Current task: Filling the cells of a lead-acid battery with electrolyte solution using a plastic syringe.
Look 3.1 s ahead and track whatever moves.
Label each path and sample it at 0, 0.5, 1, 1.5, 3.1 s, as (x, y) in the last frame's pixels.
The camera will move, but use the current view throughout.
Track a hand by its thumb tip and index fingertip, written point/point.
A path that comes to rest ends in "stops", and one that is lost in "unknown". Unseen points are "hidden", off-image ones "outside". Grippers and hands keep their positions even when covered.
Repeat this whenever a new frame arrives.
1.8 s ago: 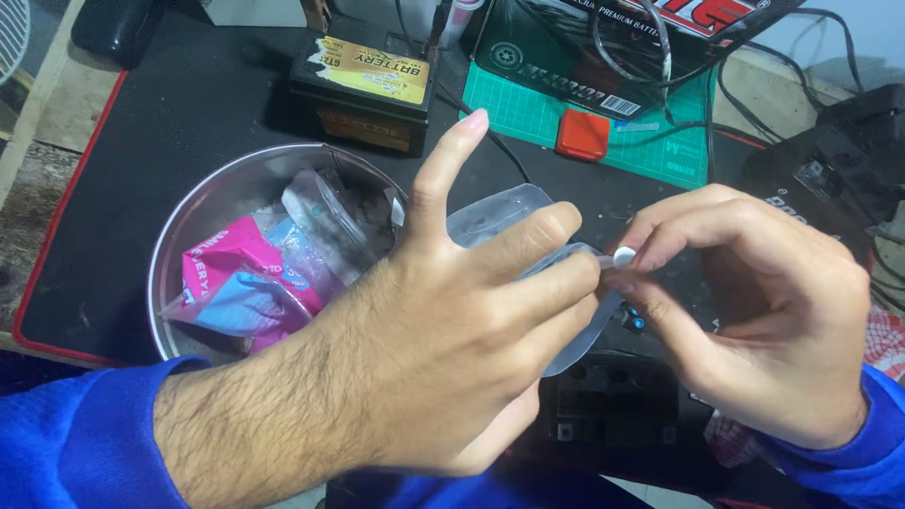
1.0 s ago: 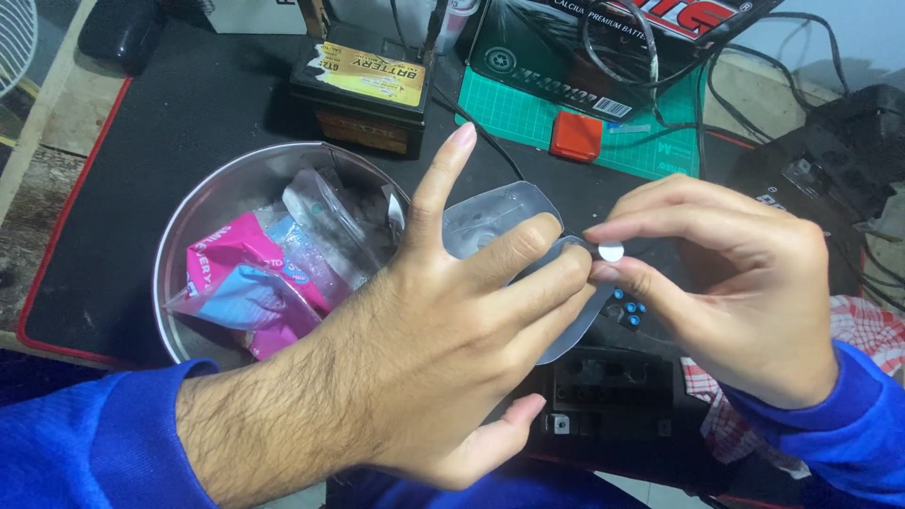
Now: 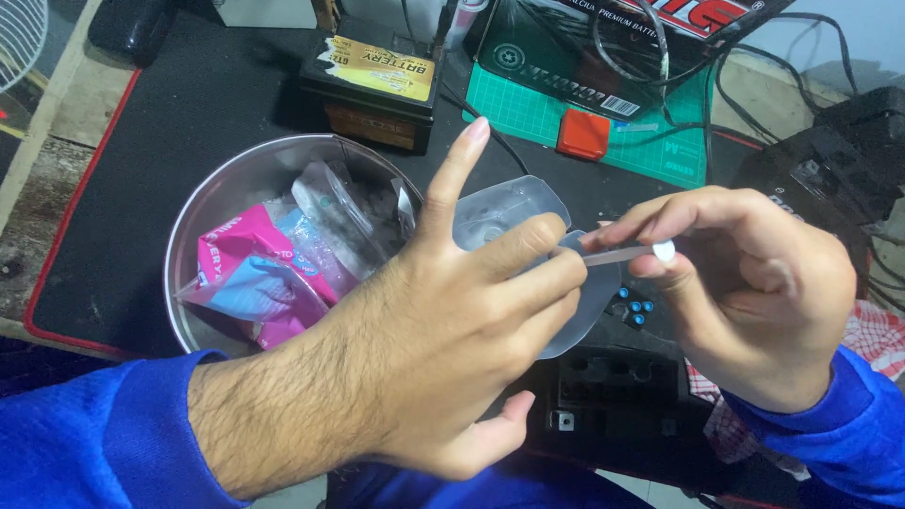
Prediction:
left hand: (530, 407)/(547, 280) (519, 408)/(556, 282) (526, 404)/(556, 272) (521, 415)/(562, 281) (511, 406)/(555, 292)
right hand: (647, 245)/(654, 240) (630, 254)/(651, 244) (631, 255)/(648, 240) (624, 270)/(643, 249) (617, 231)/(623, 245)

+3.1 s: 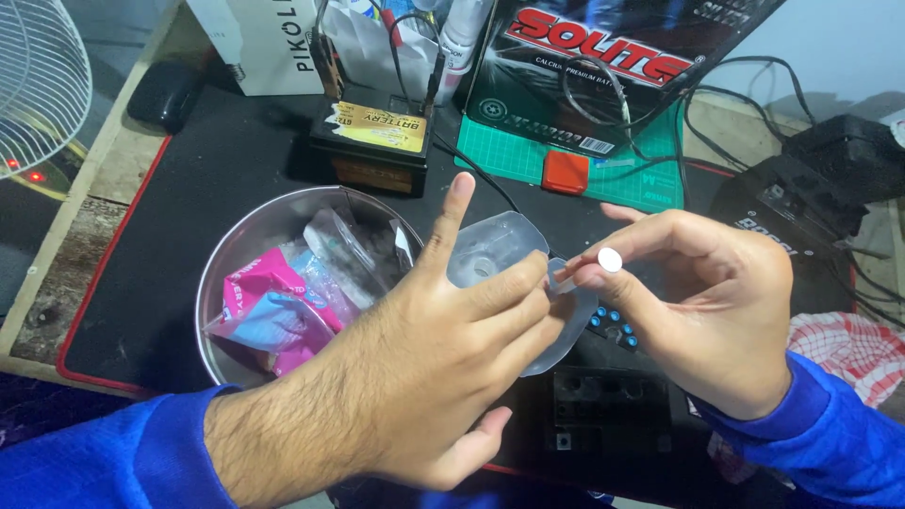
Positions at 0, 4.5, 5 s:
large clear syringe with white plunger and blue needle hub: (566, 279) (757, 303) (795, 347)
right hand: (584, 254)/(592, 267) outside unknown

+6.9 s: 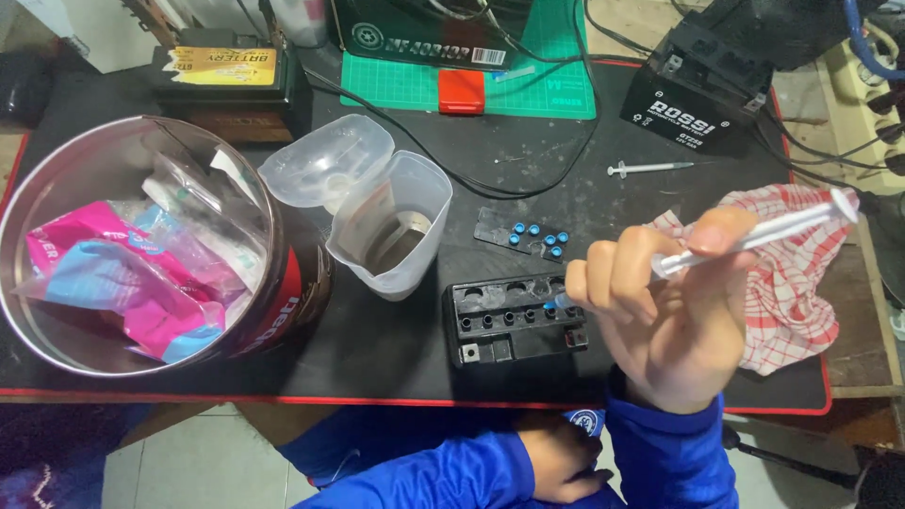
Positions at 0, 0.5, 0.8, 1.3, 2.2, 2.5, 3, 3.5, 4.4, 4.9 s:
large clear syringe with white plunger and blue needle hub: (662, 267) (649, 249) (661, 240) (656, 245) (693, 280) (692, 298) (682, 289) (654, 294) (669, 314) (619, 314)
left hand: (597, 488)/(589, 464) (625, 503)/(593, 493) (613, 465)/(574, 485) (634, 481)/(610, 499) (541, 427)/(512, 397) (518, 358)/(474, 317) (488, 348)/(449, 267) (484, 341)/(448, 264) stops
right hand: (735, 262)/(698, 264) (707, 236)/(661, 235) (714, 226)/(678, 236) (708, 236)/(664, 250) (868, 306)/(722, 322) (828, 310)/(720, 330) (791, 277)/(714, 322) (739, 276)/(694, 324) (721, 310)/(696, 348) (680, 299)/(662, 349)

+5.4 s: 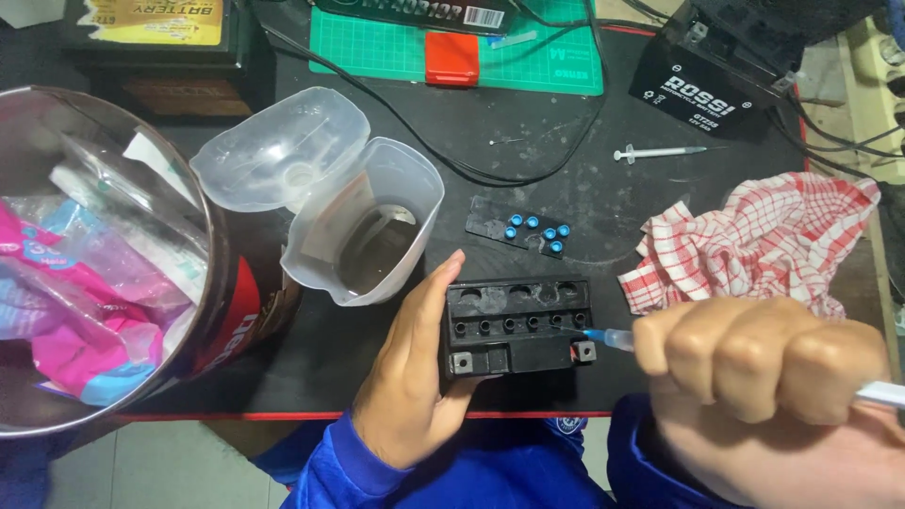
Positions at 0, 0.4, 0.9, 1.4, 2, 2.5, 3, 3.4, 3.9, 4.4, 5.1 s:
large clear syringe with white plunger and blue needle hub: (792, 376) (791, 369) (740, 373) (729, 397) (625, 383) (650, 370) (699, 398) (659, 387) (624, 394) (598, 383) (590, 377)
left hand: (475, 359)/(450, 268) (476, 359)/(450, 268) (493, 367)/(448, 270) (494, 368)/(447, 273) (498, 372)/(442, 269) (496, 367)/(441, 265) (499, 366)/(442, 266) (492, 363)/(442, 266) (478, 361)/(440, 269) (475, 369)/(441, 267) (472, 362)/(444, 270)
right hand: outside/(811, 411) outside/(812, 398) (891, 401)/(786, 403) (851, 408)/(790, 425) (757, 421)/(675, 406) (781, 394)/(702, 393) (846, 461)/(750, 423) (794, 426)/(699, 415) (735, 428)/(667, 432) (693, 419)/(643, 426) (666, 401)/(644, 412)

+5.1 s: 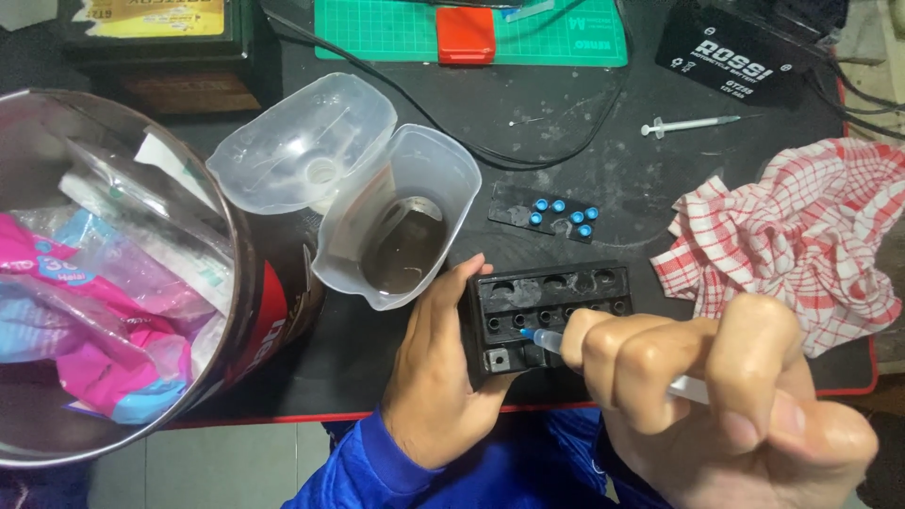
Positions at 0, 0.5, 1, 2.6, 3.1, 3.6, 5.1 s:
large clear syringe with white plunger and blue needle hub: (672, 382) (872, 383) (860, 346) (735, 333) (730, 340) (700, 380) hidden
right hand: (777, 413)/(735, 419) outside outside (848, 375)/(860, 399) (794, 364)/(811, 395) (726, 350)/(736, 405) unknown

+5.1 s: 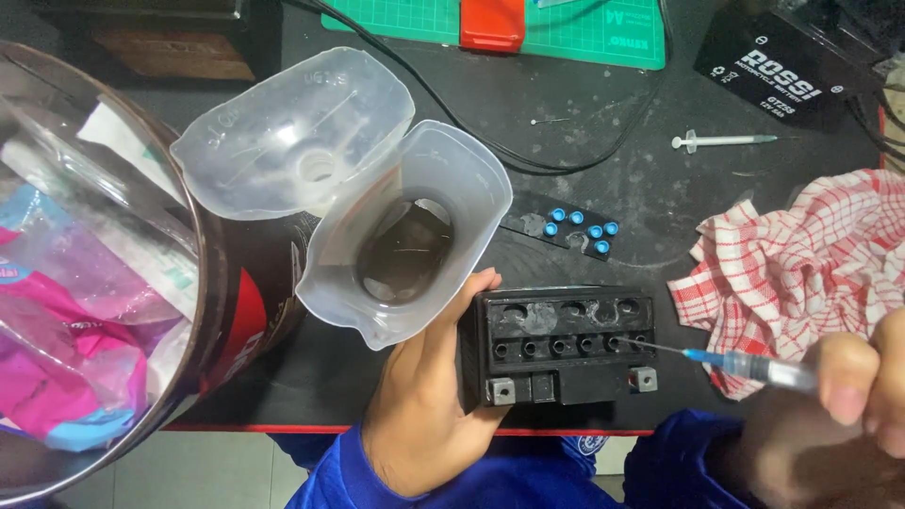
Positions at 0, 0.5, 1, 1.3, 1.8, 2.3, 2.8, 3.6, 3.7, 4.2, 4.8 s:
large clear syringe with white plunger and blue needle hub: hidden (904, 389) (785, 265) (497, 176) (400, 148) (409, 160) (429, 142) (436, 177) (437, 180) (418, 94) (423, 114)
left hand: (499, 378)/(485, 277) (527, 402)/(459, 284) outside/(271, 507) outside (433, 203)/(342, 139) (487, 195)/(434, 164) (491, 170)/(433, 177) (437, 213)/(403, 192) (436, 220)/(406, 185) (334, 81)/(294, 151) (328, 273)/(387, 167)

